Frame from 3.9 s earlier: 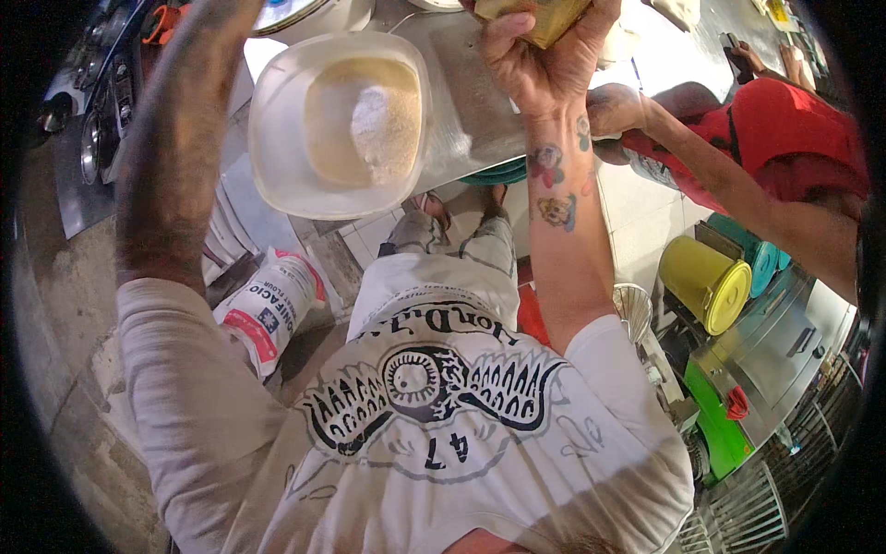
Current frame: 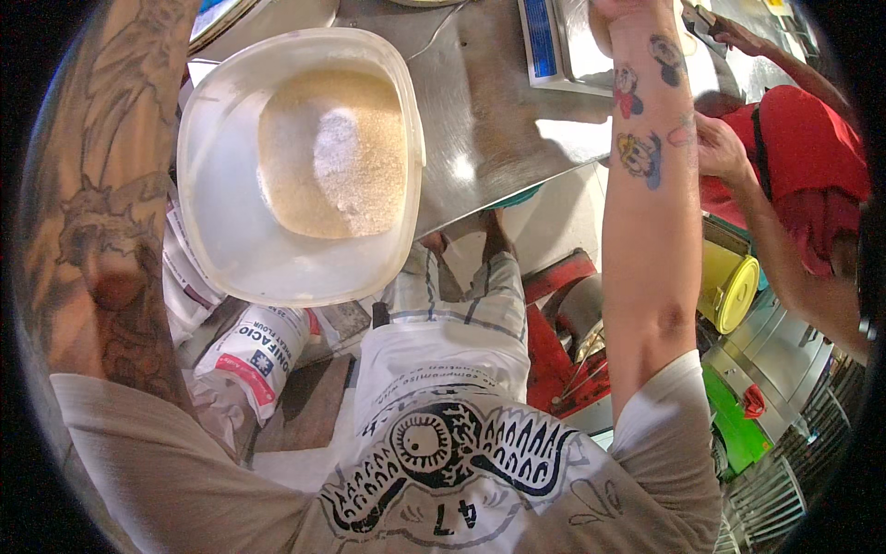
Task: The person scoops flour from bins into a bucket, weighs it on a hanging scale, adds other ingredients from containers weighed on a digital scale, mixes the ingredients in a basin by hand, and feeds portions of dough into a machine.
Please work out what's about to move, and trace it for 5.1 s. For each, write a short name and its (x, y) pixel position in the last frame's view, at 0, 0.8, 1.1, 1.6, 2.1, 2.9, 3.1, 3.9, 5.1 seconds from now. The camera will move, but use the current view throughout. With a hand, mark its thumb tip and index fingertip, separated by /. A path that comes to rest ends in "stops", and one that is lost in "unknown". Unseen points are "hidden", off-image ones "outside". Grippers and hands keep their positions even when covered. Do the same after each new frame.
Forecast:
gold foil packet: hidden hidden hidden outside (655, 2) (579, 9) outside outside outside

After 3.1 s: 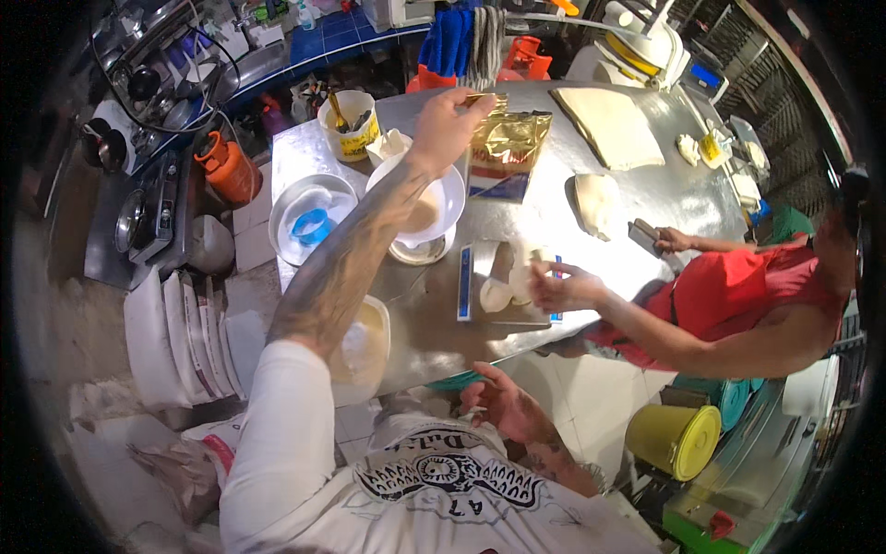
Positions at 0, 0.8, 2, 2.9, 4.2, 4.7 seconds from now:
gold foil packet: (507, 154) (450, 142) stops
metal spoon: hidden hidden (391, 150) (407, 126) (443, 142) hidden
left hand: (491, 106)/(491, 109) (446, 130)/(432, 126) (354, 510)/(350, 509) (371, 505)/(365, 502) (306, 460)/(306, 456) (403, 412)/(404, 407)
right hand: (523, 391)/(473, 367) (481, 174)/(474, 157) (387, 141)/(388, 143) (418, 108)/(424, 114) (436, 139)/(436, 134) (482, 368)/(481, 371)

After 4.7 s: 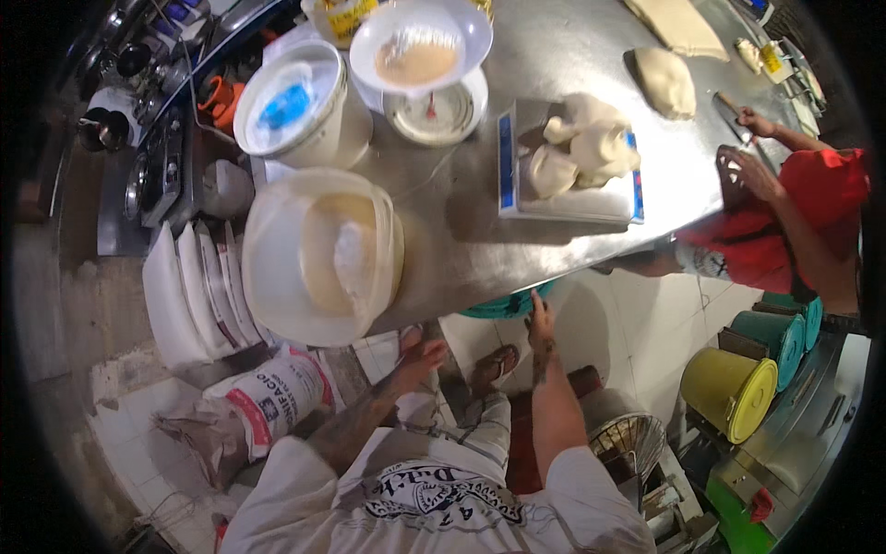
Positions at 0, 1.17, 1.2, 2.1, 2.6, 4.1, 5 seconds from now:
dark green bin lid: (504, 299) (510, 312) (513, 313) (530, 268) (536, 280) stops
clear plastic bag: hidden hidden hidden (534, 304) (517, 315) (503, 320) (490, 334)
left hand: (437, 350)/(440, 343) (431, 321)/(432, 320) (431, 321)/(431, 323) (455, 290)/(455, 278) (514, 322)/(500, 312) (453, 382)/(453, 375) (303, 414)/(305, 412)
right hand: (534, 294)/(533, 298) (506, 348)/(513, 348) (504, 350)/(512, 348) (539, 308)/(545, 303) (526, 325)/(523, 316) (494, 332)/(512, 318) (481, 332)/(488, 317)

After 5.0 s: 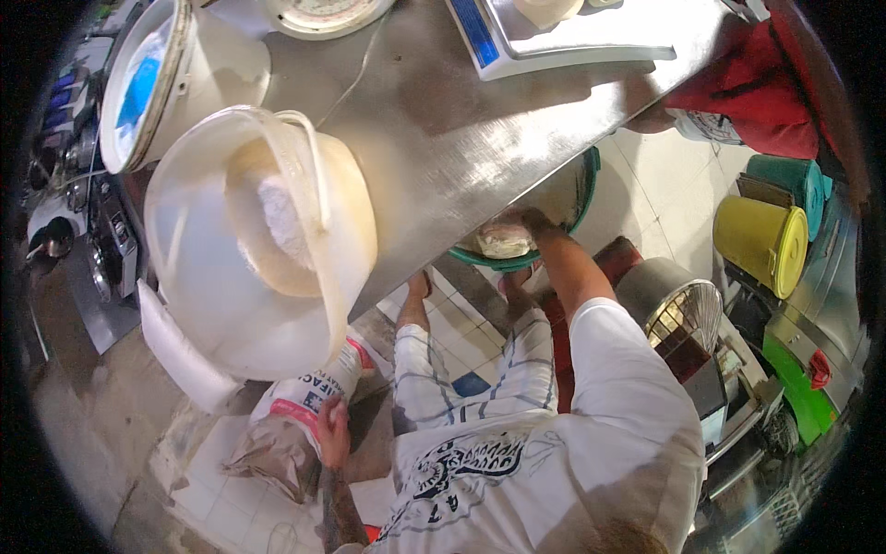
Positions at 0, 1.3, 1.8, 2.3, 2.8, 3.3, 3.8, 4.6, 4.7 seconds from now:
dark green bin lid: (544, 155) (544, 155) (544, 155) (544, 155) (544, 155) (544, 155) (535, 156) (520, 198) (520, 198)
clear plastic bag: (507, 233) outside hidden hidden (637, 252) (529, 211) (487, 220) hidden hidden
lump of white shortening: (501, 242) outside outside stops
right hand: (497, 235)/(497, 214) outside unknown

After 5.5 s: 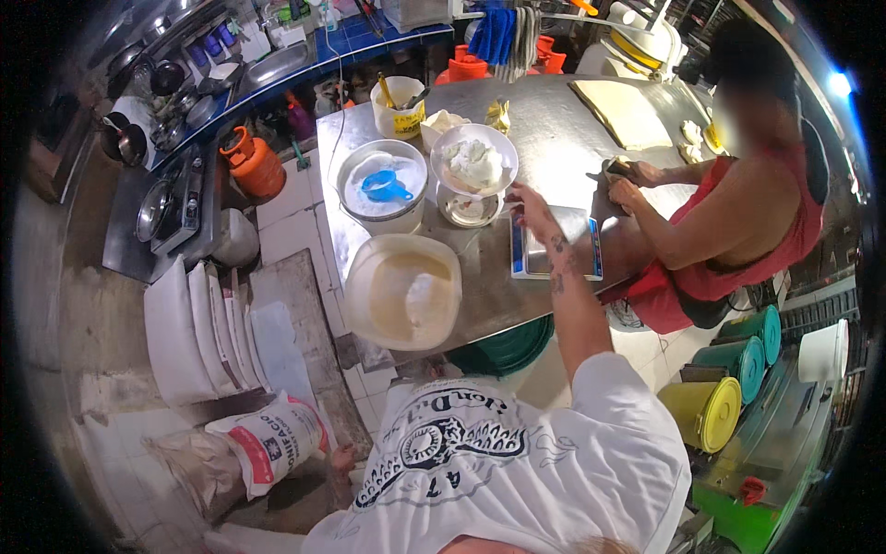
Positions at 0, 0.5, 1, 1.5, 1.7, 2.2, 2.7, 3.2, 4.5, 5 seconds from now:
white weighing bowl with spout: (473, 161) (477, 163) (507, 151) (623, 371) (660, 413) (717, 468) (751, 458) (796, 424) hidden hidden
lump of white shortening: (475, 162) (479, 166) (500, 156) (611, 369) (650, 408) (711, 464) (744, 459) (789, 424) hidden hidden
left hand: (353, 442)/(350, 438) (335, 445)/(331, 437) (345, 434)/(343, 419) (508, 377)/(518, 363) (577, 378)/(585, 366) (653, 408)/(652, 408) (695, 360)/(696, 358) (807, 351)/(817, 344) (822, 385)/(833, 378) (823, 382)/(833, 376)
right hand: (518, 189)/(511, 184) (507, 180)/(514, 188) (532, 191)/(535, 198) (620, 415)/(615, 418) (642, 452)/(632, 459) (692, 485)/(689, 483) (731, 470)/(727, 471) (778, 440)/(776, 440) unknown

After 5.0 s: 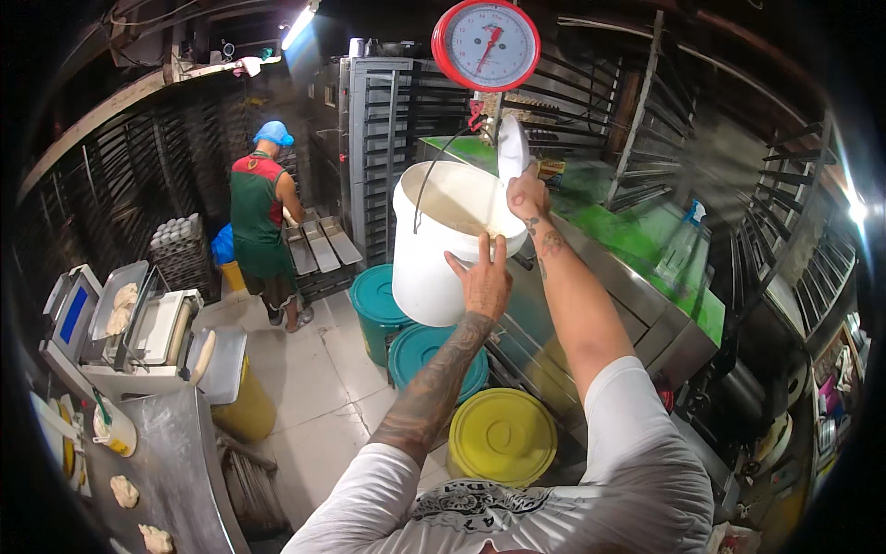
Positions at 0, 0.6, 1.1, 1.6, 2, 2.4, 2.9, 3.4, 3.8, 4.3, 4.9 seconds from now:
white weighing bowl with spout: (512, 155) (514, 144) (481, 142) (445, 111) (448, 116) (403, 123) (369, 150) (385, 151) (417, 140) (415, 155) (429, 141)
left hand: (501, 272)/(496, 237) (460, 169)/(430, 138) (464, 117)/(448, 122) (417, 99)/(403, 105) (416, 108)/(409, 109) (372, 127)/(369, 134) (333, 142)/(341, 157) (359, 136)/(350, 167) (400, 117)/(390, 148) (394, 138)/(376, 159) (408, 132)/(395, 148)
right hand: (518, 176)/(533, 172) (548, 175)/(544, 188) (526, 147)/(529, 146) (499, 168)/(483, 146) (469, 182)/(452, 170) (460, 202)/(457, 196) (436, 181)/(430, 167) (395, 194)/(382, 174) (420, 173)/(414, 151) (405, 186)/(402, 157) (425, 190)/(423, 167)

